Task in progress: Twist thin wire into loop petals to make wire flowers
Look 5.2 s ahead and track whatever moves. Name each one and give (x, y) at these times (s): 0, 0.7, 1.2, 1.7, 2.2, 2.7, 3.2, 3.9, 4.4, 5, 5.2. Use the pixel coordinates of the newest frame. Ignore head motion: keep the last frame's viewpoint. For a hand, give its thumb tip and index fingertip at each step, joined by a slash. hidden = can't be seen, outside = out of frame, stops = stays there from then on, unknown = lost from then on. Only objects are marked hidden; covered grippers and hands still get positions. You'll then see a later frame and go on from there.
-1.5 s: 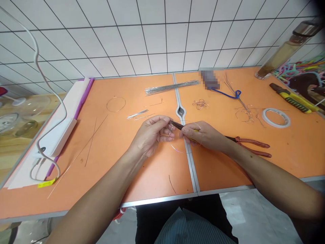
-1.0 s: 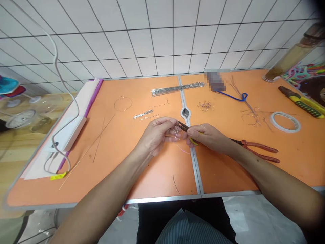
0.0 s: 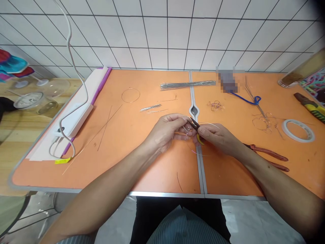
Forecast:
yellow-handled needle-nose pliers: (198, 130) (200, 127) (214, 118) (215, 118) (214, 119) (210, 121) (210, 122) (205, 123) (205, 123) (204, 124) (208, 120)
looped thin wire flower piece: (188, 130) (181, 122) (180, 120) (180, 118) (183, 117) (183, 121) (182, 124) (176, 118) stops
left hand: (191, 119)/(190, 123) (182, 106)/(180, 113) (180, 105)/(178, 111) (179, 98)/(181, 109) (184, 106)/(184, 112) (186, 109)/(183, 113) (186, 111)/(181, 116) (176, 101)/(173, 108) (178, 100)/(176, 107) (180, 107)/(176, 107) (182, 112)/(180, 111)
right hand: (196, 128)/(195, 142) (196, 128)/(195, 137) (207, 117)/(203, 124) (201, 120)/(206, 125) (200, 119)/(205, 124) (198, 124)/(201, 127) (200, 123)/(200, 128) (193, 131)/(194, 126) (192, 128)/(195, 127) (192, 128)/(195, 127) (199, 121)/(199, 122)

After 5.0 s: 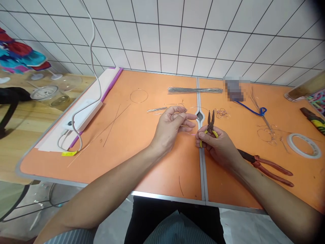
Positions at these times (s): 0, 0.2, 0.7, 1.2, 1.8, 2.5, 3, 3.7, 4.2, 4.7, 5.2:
yellow-handled needle-nose pliers: (210, 130) (214, 127) (219, 126) (224, 123) (225, 123) (223, 124) (221, 125) (219, 127) stops
looped thin wire flower piece: (184, 121) (185, 122) (201, 140) (202, 138) (203, 137) (202, 137) (202, 137) (202, 138) (203, 139) (205, 140) (201, 140)
left hand: (189, 112)/(184, 112) (190, 117)/(188, 116) (202, 141)/(202, 140) (199, 134)/(199, 132) (197, 136)/(199, 131) (200, 134)/(200, 133) (201, 133)/(201, 133) (202, 134)/(201, 134) (206, 137)/(203, 138) (208, 138)/(205, 138) (205, 134)/(200, 134)
right hand: (198, 133)/(201, 132) (205, 127)/(204, 128) (203, 132)/(206, 128) (207, 130)/(211, 126) (208, 129)/(212, 126) (207, 130)/(211, 127) (206, 132)/(209, 128) (206, 133)/(208, 131) (204, 135)/(205, 136) (205, 133)/(207, 135) (208, 129)/(206, 133)

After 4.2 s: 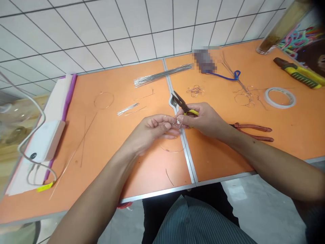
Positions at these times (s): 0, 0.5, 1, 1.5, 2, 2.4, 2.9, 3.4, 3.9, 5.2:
yellow-handled needle-nose pliers: (187, 111) (186, 110) (187, 110) (185, 113) (186, 114) (181, 117) (177, 121) stops
looped thin wire flower piece: (177, 125) (177, 125) (175, 127) (161, 117) (163, 116) (158, 115) (161, 116) (161, 116) (162, 116) (162, 119)
left hand: (177, 123)/(177, 124) (177, 123)/(178, 123) (175, 120)/(173, 121) (161, 110)/(159, 110) (159, 110)/(158, 111) (157, 109)/(157, 109) (158, 109)/(158, 110) (160, 111)/(160, 111) (160, 114)/(161, 109) (162, 112)/(161, 116)
right hand: (176, 121)/(179, 121) (175, 119)/(180, 119) (176, 114)/(179, 118) (179, 116)/(188, 122) (181, 115)/(185, 118) (176, 118)/(184, 124) (174, 122)/(185, 134) (173, 121)/(184, 133) (174, 120)/(185, 132) (174, 122)/(183, 135)

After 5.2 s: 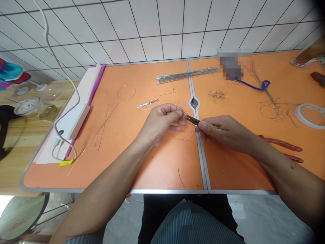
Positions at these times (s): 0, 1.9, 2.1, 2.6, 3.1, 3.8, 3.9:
yellow-handled needle-nose pliers: (202, 124) (255, 117) stops
red-handled long-nose pliers: (265, 140) (264, 142) (263, 145) (263, 146) (238, 143) (213, 115) (215, 110)
left hand: (185, 111)/(183, 115) (182, 100)/(179, 107) (184, 102)/(178, 108) (188, 106)/(182, 111) (184, 102)/(181, 110) (182, 104)/(180, 112) (182, 105)/(180, 112)
right hand: (197, 123)/(202, 138) (260, 152)/(261, 137) (257, 150)/(256, 135) (264, 149)/(254, 139) (242, 152)/(232, 140) (195, 126)/(201, 112) (198, 122)/(203, 109)

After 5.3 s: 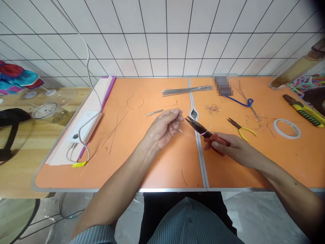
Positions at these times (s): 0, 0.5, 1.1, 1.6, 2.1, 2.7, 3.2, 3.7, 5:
red-handled long-nose pliers: (211, 138) (199, 127) (200, 128) (199, 128) (200, 128) (200, 129) (200, 130) (198, 131) (194, 123)
left hand: (182, 109)/(179, 114) (185, 115)/(182, 118) (187, 117)/(183, 120) (188, 119)/(183, 122) (188, 118)/(182, 122) (188, 119)/(184, 123) (187, 120)/(183, 124) (185, 118)/(183, 122) (203, 134)/(196, 131)
right hand: (210, 141)/(207, 148) (199, 130)/(195, 136) (198, 131)/(195, 138) (198, 132)/(197, 140) (198, 131)/(195, 139) (194, 134)/(196, 140) (193, 137)/(201, 144) (190, 136)/(201, 142) (180, 133)/(178, 136)

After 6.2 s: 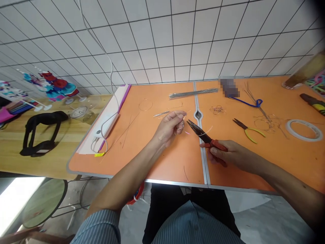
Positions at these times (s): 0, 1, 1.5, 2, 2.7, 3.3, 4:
red-handled long-nose pliers: (212, 144) (213, 144) (212, 144) (214, 145) (224, 147) (305, 154) (302, 155)
looped thin wire flower piece: (185, 124) (186, 128) (188, 127) (188, 128) (187, 129) (190, 134) (184, 123)
left hand: (187, 114)/(185, 116) (189, 116)/(186, 122) (188, 117)/(187, 122) (189, 118)/(189, 123) (188, 117)/(184, 124) (193, 126)/(188, 127) (188, 111)/(183, 114)
right hand: (208, 148)/(205, 155) (208, 149)/(209, 154) (209, 152)/(206, 153) (210, 151)/(208, 154) (221, 150)/(221, 155) (296, 155)/(302, 151) (244, 135)/(249, 132)

